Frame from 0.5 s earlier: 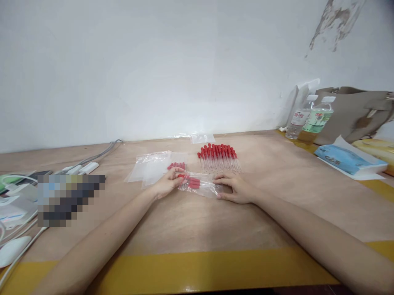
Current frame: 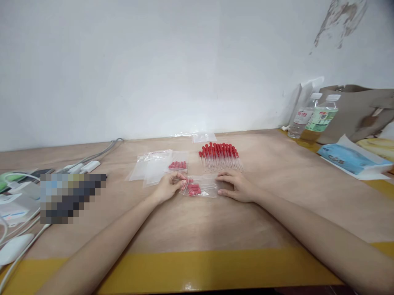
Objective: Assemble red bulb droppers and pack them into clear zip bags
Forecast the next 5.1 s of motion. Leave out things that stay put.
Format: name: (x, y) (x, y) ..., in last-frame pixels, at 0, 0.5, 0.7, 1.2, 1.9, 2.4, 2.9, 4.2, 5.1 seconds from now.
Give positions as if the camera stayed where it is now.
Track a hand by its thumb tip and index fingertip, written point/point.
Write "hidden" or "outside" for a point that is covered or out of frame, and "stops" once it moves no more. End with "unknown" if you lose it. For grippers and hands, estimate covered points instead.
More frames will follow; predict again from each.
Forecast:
red bulb dropper: (203, 160) (203, 160) (203, 160) (204, 158) (184, 165) (165, 172) (175, 176) (201, 180) hidden
left hand: (188, 181)/(185, 180) (191, 183)/(192, 178) (189, 180)/(188, 179) (202, 157)/(198, 154) (198, 157)/(195, 149) (171, 173)/(153, 160) (176, 173)/(169, 168) (189, 188)/(191, 183) (192, 193)/(189, 181)

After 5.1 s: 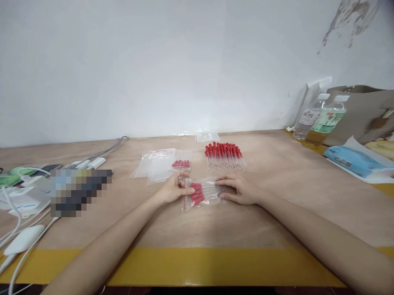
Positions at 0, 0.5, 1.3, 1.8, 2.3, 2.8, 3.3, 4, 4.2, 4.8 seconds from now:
clear zip bag with droppers: (204, 192) (180, 168) (176, 163) stops
clear zip bag: hidden hidden (150, 165) (139, 155) (201, 184) (216, 184) stops
left hand: (195, 191)/(192, 179) (169, 164)/(165, 164) (158, 170)/(148, 166) (139, 159)/(137, 158) (212, 197)/(195, 189) (193, 182)/(187, 179) (198, 189)/(205, 185) (203, 201)/(215, 190) (205, 205)/(214, 184) (205, 189)/(211, 181)
right hand: (223, 197)/(214, 184) (223, 196)/(215, 182) (223, 197)/(215, 184) (223, 197)/(215, 184) (217, 183)/(215, 175) (229, 178)/(225, 167) (219, 195)/(212, 181) (222, 194)/(217, 185) (222, 195)/(215, 179) (223, 200)/(216, 174)

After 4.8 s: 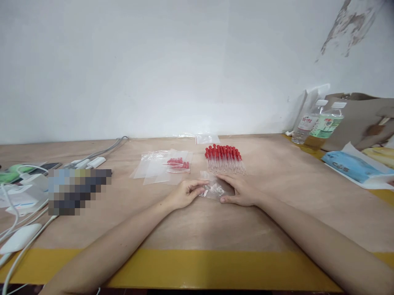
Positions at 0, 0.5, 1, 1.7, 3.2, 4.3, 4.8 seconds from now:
red bulb dropper: (208, 159) (208, 159) (207, 153) (176, 166) (210, 189) stops
red bulb dropper: hidden hidden hidden hidden (208, 160) (209, 160) (195, 155)
left hand: (204, 190)/(211, 183) (198, 178)/(195, 170) (210, 150)/(207, 149) (173, 158)/(169, 157) (202, 190)/(202, 189) (207, 160)/(204, 154) (197, 155)/(190, 145)

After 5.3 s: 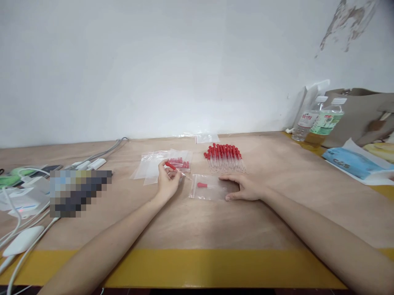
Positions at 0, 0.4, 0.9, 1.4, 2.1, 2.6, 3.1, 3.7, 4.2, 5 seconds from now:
red bulb dropper: (178, 171) (183, 174) (196, 182) (201, 184) (208, 185) (209, 184) (209, 184) (209, 184) (209, 184) hidden
red bulb dropper: hidden hidden hidden hidden hidden (210, 160) (208, 159) (174, 178) (192, 188) (204, 186)
left hand: (182, 172)/(171, 160) (185, 173)/(176, 166) (194, 183)/(191, 179) (198, 184)/(194, 179) (198, 187)/(199, 178) (199, 161)/(200, 161) (207, 146)/(204, 144) (168, 171)/(164, 168) (188, 191)/(183, 186) (201, 190)/(193, 180)

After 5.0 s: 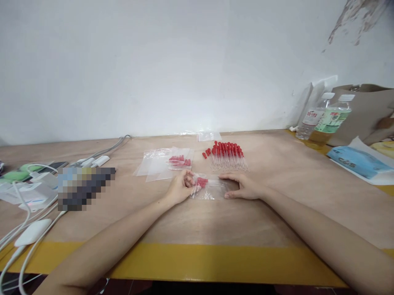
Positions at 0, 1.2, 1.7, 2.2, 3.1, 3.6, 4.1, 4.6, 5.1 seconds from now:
red bulb dropper: (208, 161) hidden (176, 177) (189, 189) (204, 189) (209, 190) stops
red bulb dropper: (212, 158) (212, 158) (212, 158) (212, 158) (212, 158) (212, 158) (212, 158) (195, 161) (176, 165)

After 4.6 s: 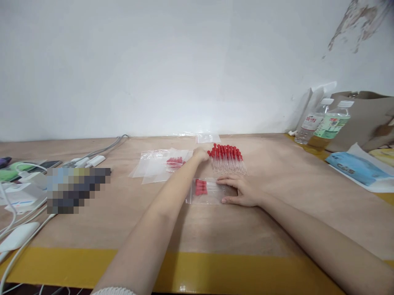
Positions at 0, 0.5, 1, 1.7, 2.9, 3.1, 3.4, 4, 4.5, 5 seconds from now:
clear zip bag: (207, 191) (207, 191) (207, 191) (208, 191) (202, 193) (201, 194) (194, 194) (182, 159) stops
red bulb dropper: (193, 164) (174, 167) (179, 186) (202, 197) hidden hidden hidden hidden hidden hidden

